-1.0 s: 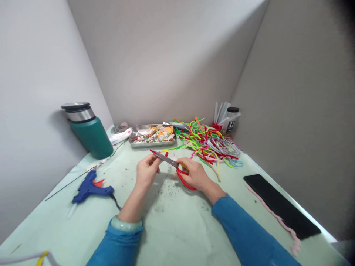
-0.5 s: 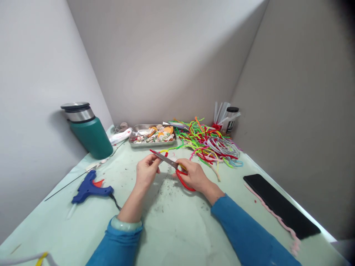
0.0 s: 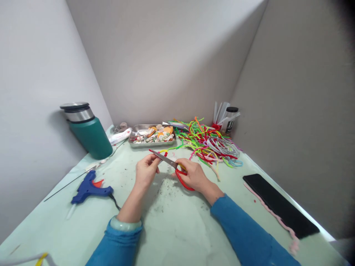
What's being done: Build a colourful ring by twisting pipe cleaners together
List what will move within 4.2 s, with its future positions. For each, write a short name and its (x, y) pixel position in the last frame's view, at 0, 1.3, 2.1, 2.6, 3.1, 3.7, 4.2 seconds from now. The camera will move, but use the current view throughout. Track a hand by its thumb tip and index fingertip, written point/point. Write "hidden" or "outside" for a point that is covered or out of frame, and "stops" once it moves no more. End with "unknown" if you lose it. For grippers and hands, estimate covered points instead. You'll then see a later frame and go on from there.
scissors with red and yellow handles: (177, 167) (177, 167) (189, 160) (188, 160) (187, 158) (192, 160) (192, 160)
multicoloured pipe cleaner ring: (164, 154) (163, 154) (162, 153) (147, 144) (167, 152) (173, 156) (173, 151)
left hand: (162, 157)/(162, 159) (162, 157)/(162, 159) (160, 156)/(158, 157) (145, 152)/(143, 153) (165, 160)/(166, 161) (171, 166)/(172, 165) (175, 170)/(177, 172)
right hand: (173, 175)/(175, 165) (172, 174)/(174, 166) (189, 160)/(191, 160) (192, 157)/(191, 157) (189, 159)/(186, 154) (178, 161)/(177, 167) (176, 162)/(177, 167)

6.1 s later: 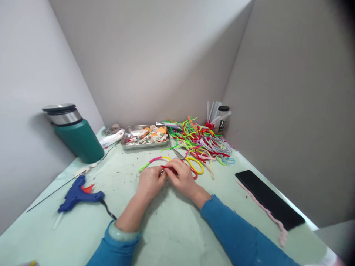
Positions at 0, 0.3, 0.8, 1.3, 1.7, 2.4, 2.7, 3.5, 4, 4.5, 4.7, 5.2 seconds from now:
multicoloured pipe cleaner ring: (164, 158) (162, 154) (164, 154) (164, 154) (165, 155) (167, 152) stops
left hand: (164, 171)/(165, 175) (162, 167)/(164, 169) (161, 165)/(164, 166) (162, 166)/(163, 165) (164, 169)/(166, 167) (165, 171)/(168, 168) (165, 171)/(168, 168) (165, 170)/(168, 166) (167, 168)/(167, 162) (165, 168)/(166, 159) (165, 167)/(165, 158) (167, 168)/(168, 164)
right hand: (168, 170)/(164, 169) (171, 170)/(168, 169) (170, 173)/(165, 171) (168, 171)/(165, 171) (172, 165)/(169, 161) (171, 160)/(171, 167) (170, 161)/(172, 167) (171, 161)/(173, 167) (170, 161)/(172, 167) (167, 166)/(169, 171) stops

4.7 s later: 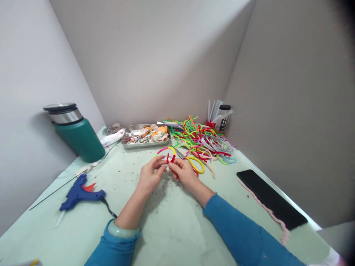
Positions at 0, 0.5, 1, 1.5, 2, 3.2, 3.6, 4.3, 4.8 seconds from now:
multicoloured pipe cleaner ring: (170, 149) (170, 150) (169, 153) (167, 157) (167, 154) (168, 156) (168, 154) stops
left hand: (166, 166)/(165, 157) (168, 167)/(169, 163) (166, 166)/(169, 164) (166, 168)/(171, 166) (166, 167)/(169, 165) (166, 166)/(167, 165) (164, 165)/(165, 164) (164, 171)/(168, 168) (166, 169)/(169, 161)
right hand: (169, 164)/(171, 169) (170, 164)/(171, 171) (171, 161)/(171, 170) (172, 160)/(171, 158) (173, 163)/(174, 165) (170, 168)/(169, 172) (169, 166)/(169, 168) (171, 160)/(173, 168) (173, 159)/(173, 165)

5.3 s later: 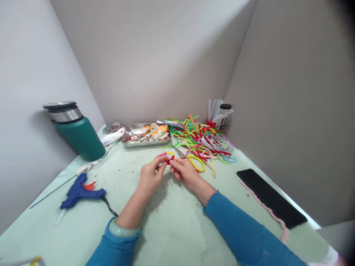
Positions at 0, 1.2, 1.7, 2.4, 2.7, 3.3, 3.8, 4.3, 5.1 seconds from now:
left hand: (166, 164)/(169, 159) (167, 166)/(169, 164) (167, 165)/(171, 164) (166, 164)/(169, 161) (165, 164)/(167, 163) (165, 163)/(167, 164) (168, 165)/(169, 165) (165, 164)/(166, 162) (165, 169)/(167, 167)

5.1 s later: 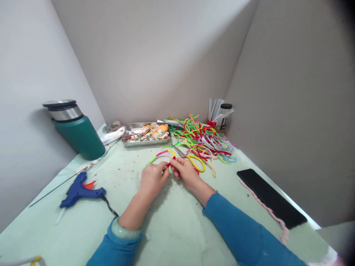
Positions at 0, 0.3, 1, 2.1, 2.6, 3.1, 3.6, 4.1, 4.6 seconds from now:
left hand: (165, 168)/(168, 166) (166, 168)/(170, 165) (169, 165)/(166, 155) (169, 165)/(169, 162) (168, 165)/(170, 162) (168, 162)/(170, 167) (171, 166)/(170, 175) (171, 167)/(172, 169) (170, 168)/(172, 167)

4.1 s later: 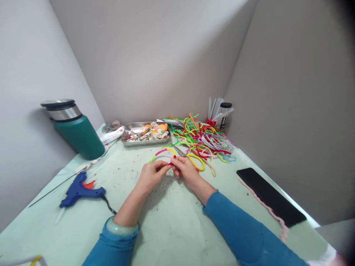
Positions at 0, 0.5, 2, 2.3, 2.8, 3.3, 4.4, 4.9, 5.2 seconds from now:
multicoloured pipe cleaner ring: (169, 150) (168, 149) (165, 150) stops
left hand: (169, 166)/(171, 168) (169, 167)/(171, 166) (154, 159)/(155, 155) (146, 155)/(149, 155) (147, 155)/(151, 156) (149, 153)/(152, 155) (150, 153)/(151, 152) (147, 156)/(151, 158) (149, 155)/(153, 158)
right hand: (172, 159)/(174, 166) (172, 159)/(174, 166) (175, 156)/(173, 161) (172, 157)/(172, 154) (171, 159)/(172, 166) stops

